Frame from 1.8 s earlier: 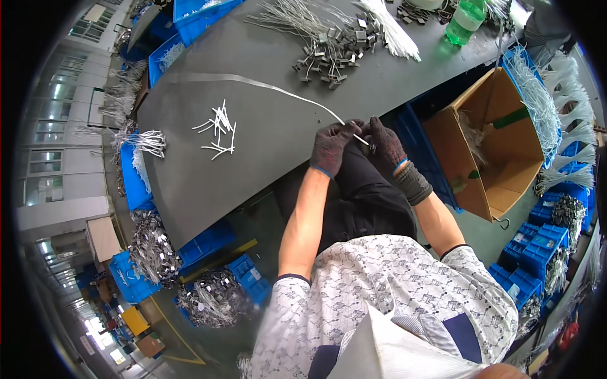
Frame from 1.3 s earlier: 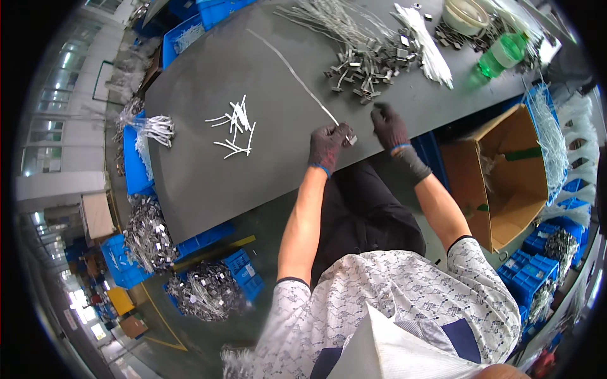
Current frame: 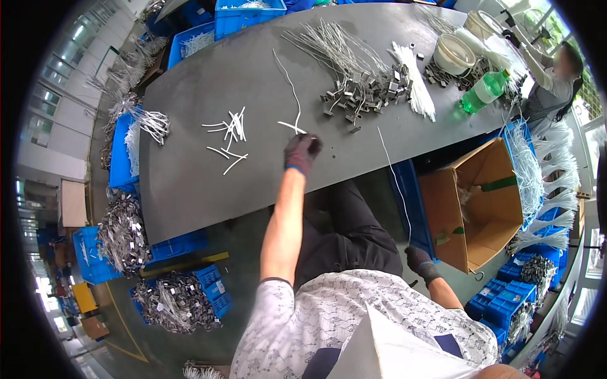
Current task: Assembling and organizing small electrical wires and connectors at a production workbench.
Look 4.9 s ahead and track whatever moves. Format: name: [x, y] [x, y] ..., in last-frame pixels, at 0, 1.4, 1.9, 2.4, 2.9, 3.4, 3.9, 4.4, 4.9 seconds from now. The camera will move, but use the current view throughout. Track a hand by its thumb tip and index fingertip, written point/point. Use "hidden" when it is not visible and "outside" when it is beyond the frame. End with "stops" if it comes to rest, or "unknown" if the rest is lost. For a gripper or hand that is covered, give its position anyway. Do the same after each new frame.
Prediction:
thin wire with metal connector: [397, 186] [367, 184] [361, 178] [313, 107] [295, 94] [298, 88] stops
thin wire with metal connector: hidden hidden hidden hidden [358, 110] [365, 114] [402, 187] [360, 166] [363, 165]
short white sleeve tube: [292, 127] [322, 127] [309, 121] [352, 157] [308, 122] stops
short white sleeve tube: [234, 165] [234, 165] [234, 165] [234, 165] [234, 165] [234, 157] [263, 142] [275, 114] [291, 107]
left hand: [308, 134]/[309, 134] [328, 139]/[332, 139] [329, 139]/[333, 139] [357, 157]/[355, 163] [315, 134]/[319, 142] [231, 168]/[227, 169] [276, 149]/[278, 150] [297, 114]/[299, 114] [309, 112]/[312, 115]
right hand: [408, 254]/[408, 253] [398, 232]/[398, 232] [398, 234]/[399, 233] [374, 183]/[371, 175] [352, 130]/[362, 119] [360, 144]/[366, 146] [414, 258]/[414, 258] [398, 222]/[397, 220] [396, 229]/[397, 228]

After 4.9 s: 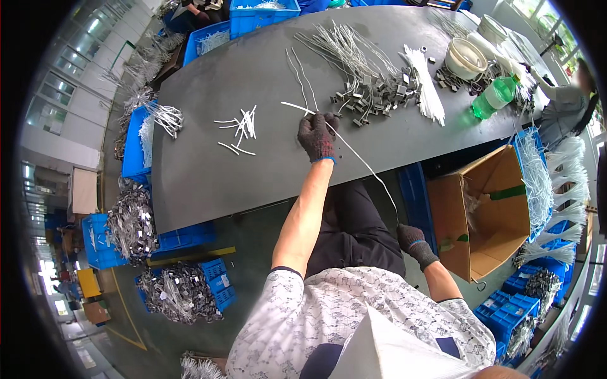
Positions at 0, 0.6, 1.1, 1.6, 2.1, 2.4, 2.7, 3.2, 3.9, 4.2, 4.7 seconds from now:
thin wire with metal connector: [368, 167] [316, 105] [316, 90] [309, 88] [309, 88] [309, 88] [309, 88] [309, 88] [309, 88] [309, 88] hidden
thin wire with metal connector: hidden hidden hidden [376, 114] [378, 112] [391, 156] [396, 175] [365, 161] [303, 104] [314, 96] [313, 93]
short white sleeve tube: [298, 107] [336, 124] [336, 129] [324, 125] [324, 125] [324, 125] [324, 125] [324, 125] [324, 125] [324, 125] hidden
short white sleeve tube: [243, 151] [243, 151] [243, 151] [243, 151] [244, 148] [261, 147] [301, 128] [287, 105] [352, 150] [344, 141] [326, 128]
left hand: [317, 113]/[319, 115] [351, 137]/[352, 141] [342, 144]/[344, 148] [264, 142]/[262, 146] [254, 156]/[250, 160] [265, 151]/[266, 154] [313, 137]/[313, 137] [309, 111]/[310, 111] [371, 165]/[371, 165] [355, 154]/[356, 157] [268, 138]/[265, 141]
right hand: [400, 233]/[401, 232] [378, 189]/[377, 186] [351, 144]/[354, 135] [368, 131]/[373, 127] [368, 144]/[365, 146] [399, 219]/[400, 212] [409, 250]/[407, 247] [401, 229]/[400, 227] [367, 171]/[371, 162] [355, 159]/[358, 146] [365, 132]/[371, 131]

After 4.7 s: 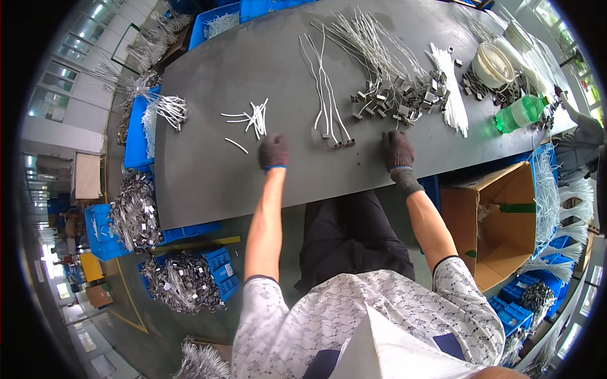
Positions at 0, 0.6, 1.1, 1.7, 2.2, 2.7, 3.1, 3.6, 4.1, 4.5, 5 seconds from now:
thin wire with metal connector: [397, 123] [414, 156] [383, 162] [394, 185] [350, 129] [335, 102] [332, 90] stops
thin wire with metal connector: hidden hidden hidden hidden hidden hidden hidden [399, 119] [406, 133] [415, 196] [368, 165]
short white sleeve tube: [237, 145] [238, 142] [324, 133] [360, 127] [371, 166] [358, 156] [344, 128] stops
short white sleeve tube: hidden hidden hidden hidden hidden hidden hidden hidden [266, 116] [267, 112] [308, 136]
left hand: [280, 137]/[276, 139] [252, 149]/[251, 154] [340, 138]/[341, 138] [369, 139]/[368, 142] [382, 172]/[385, 177] [374, 167]/[374, 168] [286, 120]/[275, 121] [261, 127]/[256, 129] [270, 124]/[264, 129] [277, 124]/[276, 127] [322, 138]/[323, 140]
right hand: [385, 137]/[391, 135] [413, 214]/[414, 213] [406, 232]/[407, 229] [410, 239]/[410, 237] [389, 206]/[391, 193] [373, 168]/[377, 152] [377, 122]/[382, 117] [385, 130]/[395, 129] [403, 178]/[402, 175] [418, 263]/[419, 262] [404, 230]/[405, 228]

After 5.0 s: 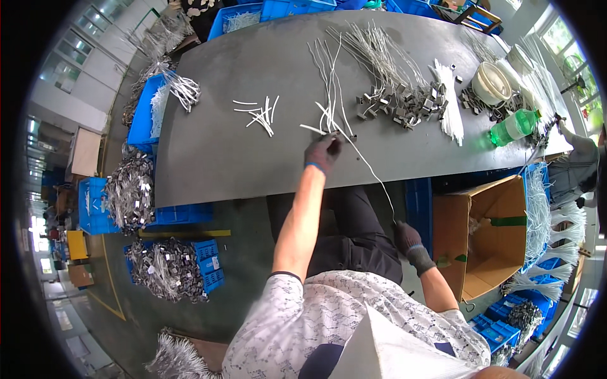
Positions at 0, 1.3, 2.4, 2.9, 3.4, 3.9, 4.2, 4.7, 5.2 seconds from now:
thin wire with metal connector: [366, 163] [340, 79] [337, 92] [337, 92] hidden hidden hidden hidden hidden
thin wire with metal connector: hidden hidden [401, 124] [401, 112] [408, 201] [375, 174] [377, 180] [325, 88] [334, 92]
short white sleeve tube: [313, 129] [357, 145] [334, 118] [334, 118] hidden hidden hidden hidden hidden
short white sleeve tube: hidden hidden [259, 123] [269, 133] [303, 119] [315, 106] [337, 108] [368, 147] [347, 138]
left hand: [326, 133]/[327, 135] [367, 156]/[364, 159] [265, 132]/[260, 136] [271, 142]/[271, 145] [306, 134]/[307, 133] [336, 115]/[336, 116] [351, 123]/[351, 127] [378, 157]/[377, 159] [355, 144]/[356, 152]
right hand: [396, 231]/[397, 230] [363, 165]/[371, 143] [391, 151]/[401, 145] [400, 123]/[396, 124] [410, 267]/[410, 265] [403, 235]/[403, 233] [402, 244]/[402, 243] [379, 179]/[389, 159] [370, 137]/[373, 134]

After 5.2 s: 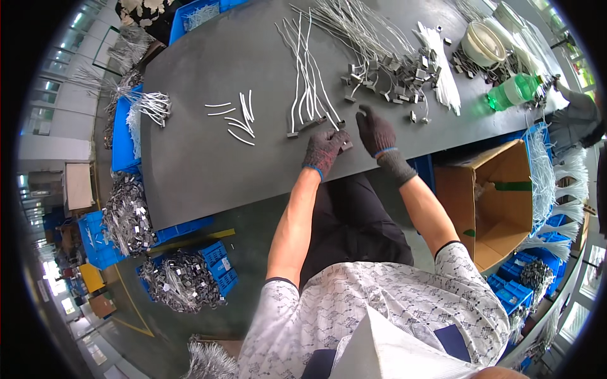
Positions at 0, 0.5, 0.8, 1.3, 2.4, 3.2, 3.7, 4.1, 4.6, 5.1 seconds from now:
thin wire with metal connector: hidden [373, 86] [378, 96] [401, 161] [327, 78] [314, 82] hidden hidden hidden hidden
thin wire with metal connector: hidden hidden hidden hidden hidden [425, 103] [430, 121] [425, 176] [395, 168] [373, 168]
short white sleeve tube: hidden [241, 102] [244, 108] [311, 110] [370, 138] [325, 118] hidden hidden hidden hidden
short white sleeve tube: [241, 138] [241, 138] [241, 138] [241, 138] [241, 138] [241, 138] [231, 134] [242, 129] [283, 129] [292, 106]
left hand: [344, 131]/[346, 139] [251, 113]/[246, 113] [251, 119]/[247, 121] [325, 121]/[326, 121] [390, 152]/[391, 153] [281, 125]/[279, 127] [248, 137]/[242, 141] [250, 141]/[246, 143] [303, 137]/[305, 137] [314, 107]/[317, 109]
right hand: [359, 119]/[362, 114] [365, 112]/[375, 111] [382, 162]/[380, 159] [414, 233]/[413, 231] [385, 166]/[393, 145] [421, 118]/[428, 115] [434, 167]/[431, 162] [426, 249]/[427, 251] [412, 233]/[411, 232] [410, 220]/[411, 220]

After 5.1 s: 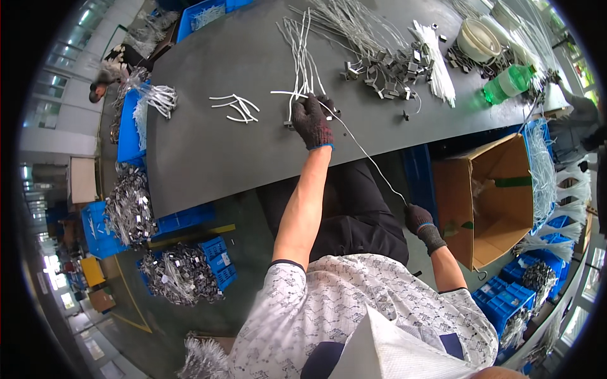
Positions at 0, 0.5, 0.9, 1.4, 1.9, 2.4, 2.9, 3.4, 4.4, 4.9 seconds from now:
thin wire with metal connector: [366, 154] [368, 158] [369, 160] [350, 89] [318, 96] [313, 92] [308, 70] hidden hidden hidden
thin wire with metal connector: [415, 94] [415, 94] [415, 94] [415, 94] [415, 94] [415, 94] [415, 93] [413, 93] [364, 132] [370, 155]
short white sleeve tube: [288, 93] [309, 94] [315, 95] [367, 121] [353, 124] [359, 132] [313, 106] hidden hidden hidden
short white sleeve tube: [239, 119] [239, 119] [239, 119] [239, 119] [239, 119] [239, 119] [239, 119] [233, 121] [300, 80] [288, 79]
left hand: [309, 95]/[312, 97] [330, 103]/[332, 104] [334, 106]/[337, 108] [376, 125]/[379, 131] [370, 130]/[370, 132] [377, 149]/[376, 150] [294, 106]/[293, 109] [259, 112]/[252, 114] [325, 86]/[328, 88] [310, 89]/[313, 93]
right hand: [408, 213]/[409, 213] [407, 216]/[408, 215] [406, 216]/[407, 214] [387, 165]/[382, 161] [375, 180]/[383, 144] [370, 160]/[375, 144] [406, 108]/[414, 116] [414, 106]/[403, 108] [408, 202]/[406, 197] [413, 215]/[414, 214]

